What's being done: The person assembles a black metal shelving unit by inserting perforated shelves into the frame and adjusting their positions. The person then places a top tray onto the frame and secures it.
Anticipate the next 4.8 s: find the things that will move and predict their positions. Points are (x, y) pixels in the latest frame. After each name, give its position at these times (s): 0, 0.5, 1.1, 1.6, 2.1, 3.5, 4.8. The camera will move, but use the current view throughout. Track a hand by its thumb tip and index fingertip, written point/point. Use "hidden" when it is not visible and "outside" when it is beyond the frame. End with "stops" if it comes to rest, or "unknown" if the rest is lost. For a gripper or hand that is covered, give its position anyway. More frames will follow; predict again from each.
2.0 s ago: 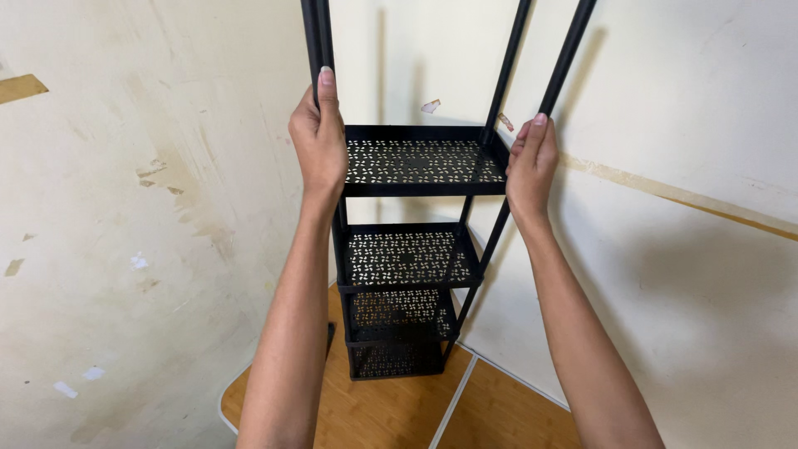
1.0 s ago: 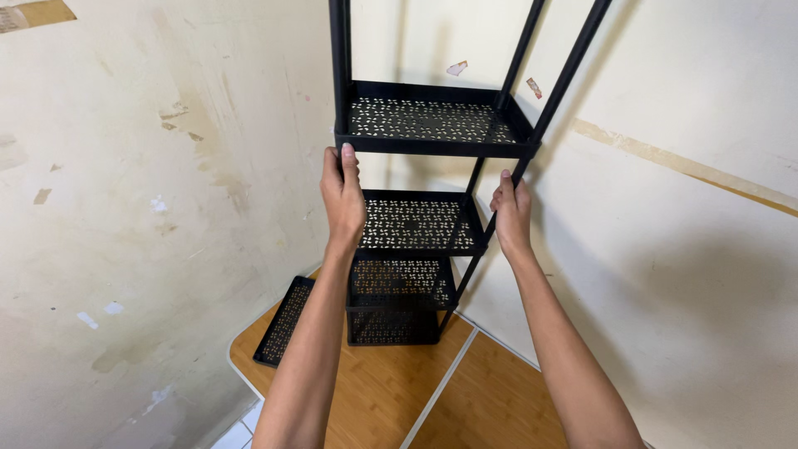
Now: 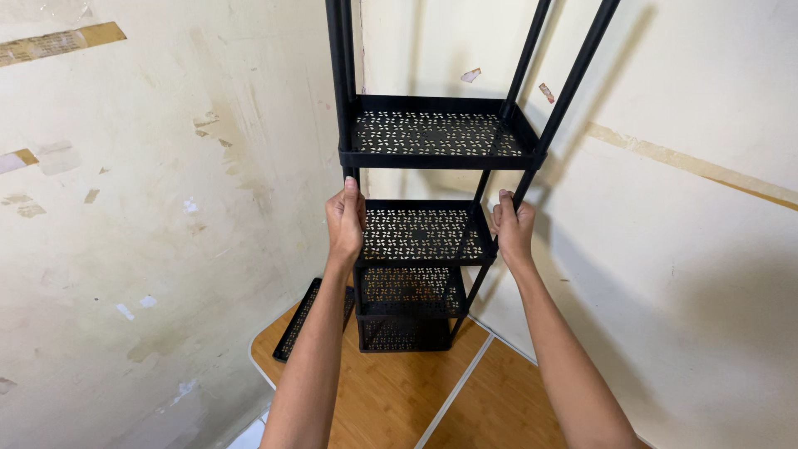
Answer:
black shelving unit: (421, 232) (415, 224) (417, 219) (417, 214) (414, 225) stops
left hand: (347, 180)/(355, 214) (333, 132)/(330, 128) outside outside outside/(346, 46) (346, 146)/(350, 182) (345, 170)/(349, 205)
right hand: (503, 192)/(498, 212) (544, 147)/(546, 137) outside outside (609, 20)/(569, 42) (509, 165)/(524, 186) (495, 195)/(507, 219)

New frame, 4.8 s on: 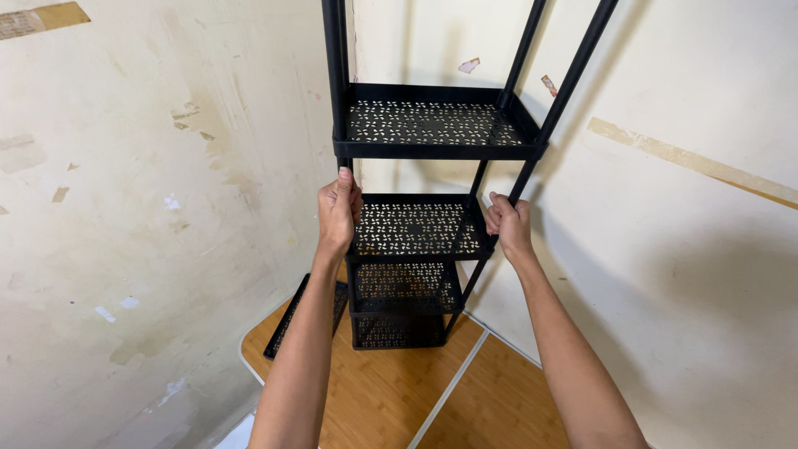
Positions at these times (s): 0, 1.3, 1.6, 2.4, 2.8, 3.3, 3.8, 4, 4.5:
black shelving unit: (416, 227) (418, 229) (421, 227) (413, 239) (440, 239) (449, 231) (436, 233) stops
left hand: (342, 170)/(346, 205) (342, 198)/(352, 230) (345, 196)/(358, 225) (350, 139)/(305, 107) (458, 172)/(440, 124) (465, 212)/(467, 155) (410, 193)/(425, 160) (413, 197)/(426, 167) (420, 192)/(419, 147)
right hand: (494, 194)/(507, 218) (493, 206)/(502, 230) (492, 207)/(501, 230) (519, 117)/(529, 88) (544, 135)/(563, 112) (524, 177)/(568, 135) (499, 173)/(509, 160) (503, 177)/(512, 166) (509, 177)/(538, 147)

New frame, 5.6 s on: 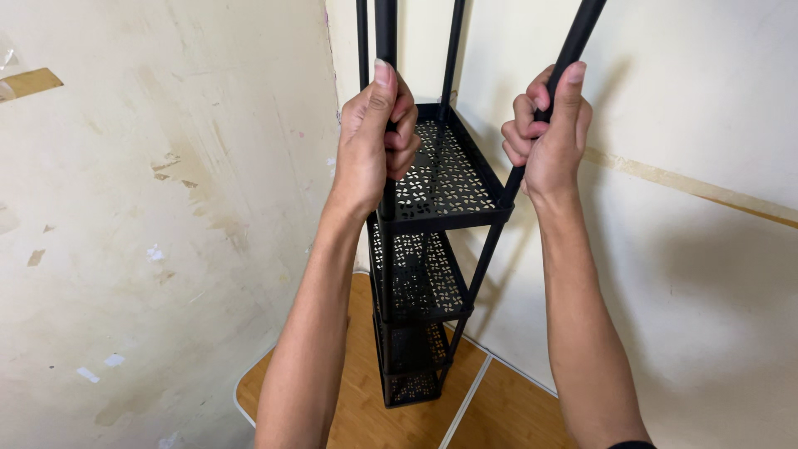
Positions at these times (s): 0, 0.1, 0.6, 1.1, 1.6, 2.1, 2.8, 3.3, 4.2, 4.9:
black shelving unit: (421, 264) (422, 266) (431, 273) (410, 296) (420, 304) (401, 274) (398, 258) (400, 257) (390, 257) (393, 254)
left hand: (376, 68)/(392, 122) (382, 68)/(393, 124) (400, 122)/(406, 127) (303, 121)/(315, 157) (252, 121)/(217, 103) (328, 129)/(328, 107) (331, 122)/(332, 126) (331, 124)/(331, 126) outside/(334, 12) (327, 75)/(327, 64)
right hand: (588, 67)/(542, 108) (580, 66)/(538, 106) (554, 102)/(501, 114) (482, 132)/(485, 116) (521, 95)/(502, 122) (550, 113)/(531, 135) (527, 134)/(523, 117) (530, 138)/(524, 125) outside/(585, 29) (553, 88)/(529, 94)

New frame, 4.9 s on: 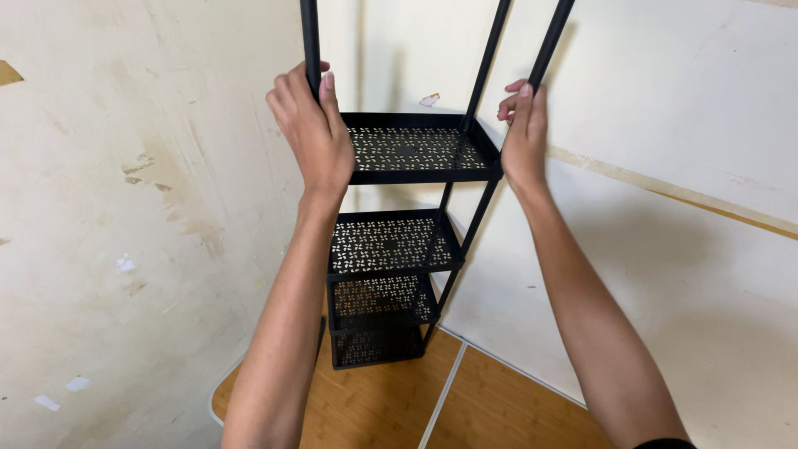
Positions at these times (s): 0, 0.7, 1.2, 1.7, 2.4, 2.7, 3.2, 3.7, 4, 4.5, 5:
left hand: (326, 72)/(323, 62) (321, 193)/(337, 214) (324, 209)/(331, 237) (326, 220)/(337, 243) (340, 263)/(325, 244) (338, 268)/(325, 259) (343, 281)/(347, 287) (363, 296)/(338, 310) (355, 296)/(343, 311) (361, 268)/(311, 230) (336, 149)/(339, 166)
right hand: (529, 84)/(506, 90) (473, 204)/(465, 216) (473, 206)/(474, 229) (470, 209)/(471, 233) (459, 255)/(460, 243) (462, 258)/(471, 247) (448, 278)/(451, 268) (451, 273)/(460, 286) (453, 272)/(458, 283) (461, 258)/(480, 233) (515, 134)/(497, 141)

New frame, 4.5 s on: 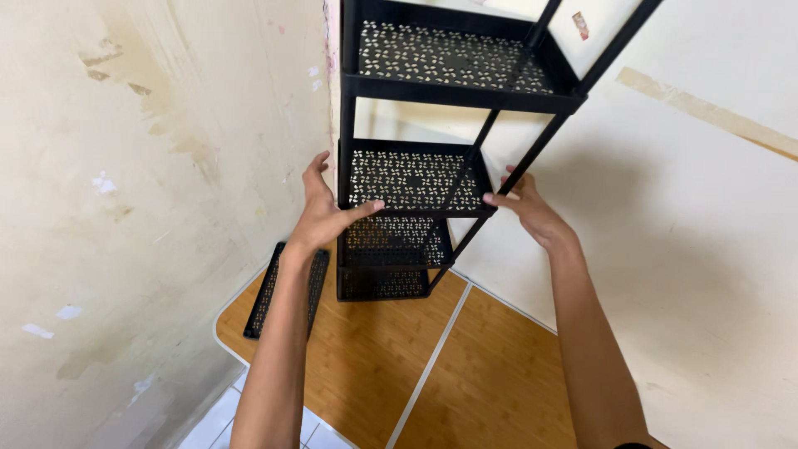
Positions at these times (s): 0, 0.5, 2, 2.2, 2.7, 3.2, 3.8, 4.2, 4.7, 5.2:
black shelving unit: (414, 180) (422, 180) (449, 197) (444, 191) (425, 187) (430, 190) (426, 194) (427, 206) (429, 206) (423, 199)
left hand: (379, 203)/(321, 153) (372, 45)/(371, 72) outside outside outside outside outside/(369, 16) (362, 12)/(365, 32) (373, 15)/(371, 36) (230, 125)/(235, 112)
right hand: (488, 200)/(510, 172) (607, 49)/(575, 58) outside outside (447, 58)/(449, 47) (459, 61)/(466, 100) (479, 113)/(462, 88) (467, 128)/(462, 98) (453, 129)/(461, 83) (312, 217)/(285, 206)

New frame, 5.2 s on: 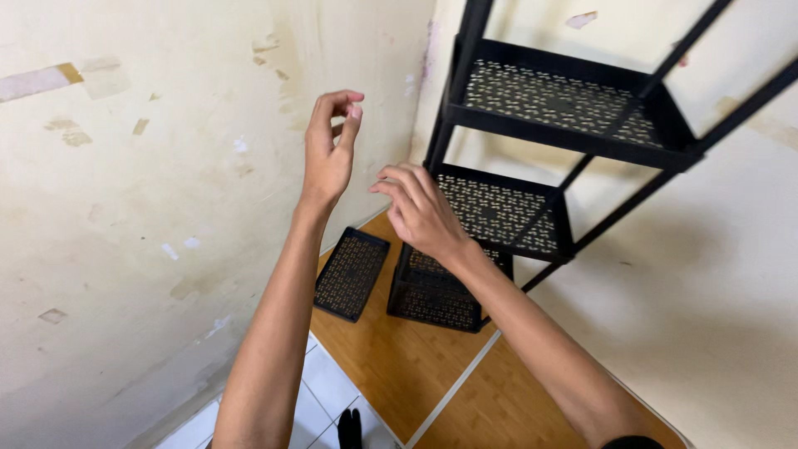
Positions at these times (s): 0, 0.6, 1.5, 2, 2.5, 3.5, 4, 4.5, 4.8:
black perforated tray: (349, 273) (349, 273) (361, 279) (350, 259) (310, 222) (429, 36) outside outside outside
left hand: (355, 108)/(358, 99) (310, 241)/(315, 230) (328, 296)/(333, 284) (310, 264)/(312, 252) (255, 231)/(257, 220) outside outside outside outside
right hand: (397, 199)/(378, 185) (375, 262)/(384, 233) (392, 293)/(392, 265) (381, 267)/(391, 244) (350, 216)/(343, 199) outside outside unknown

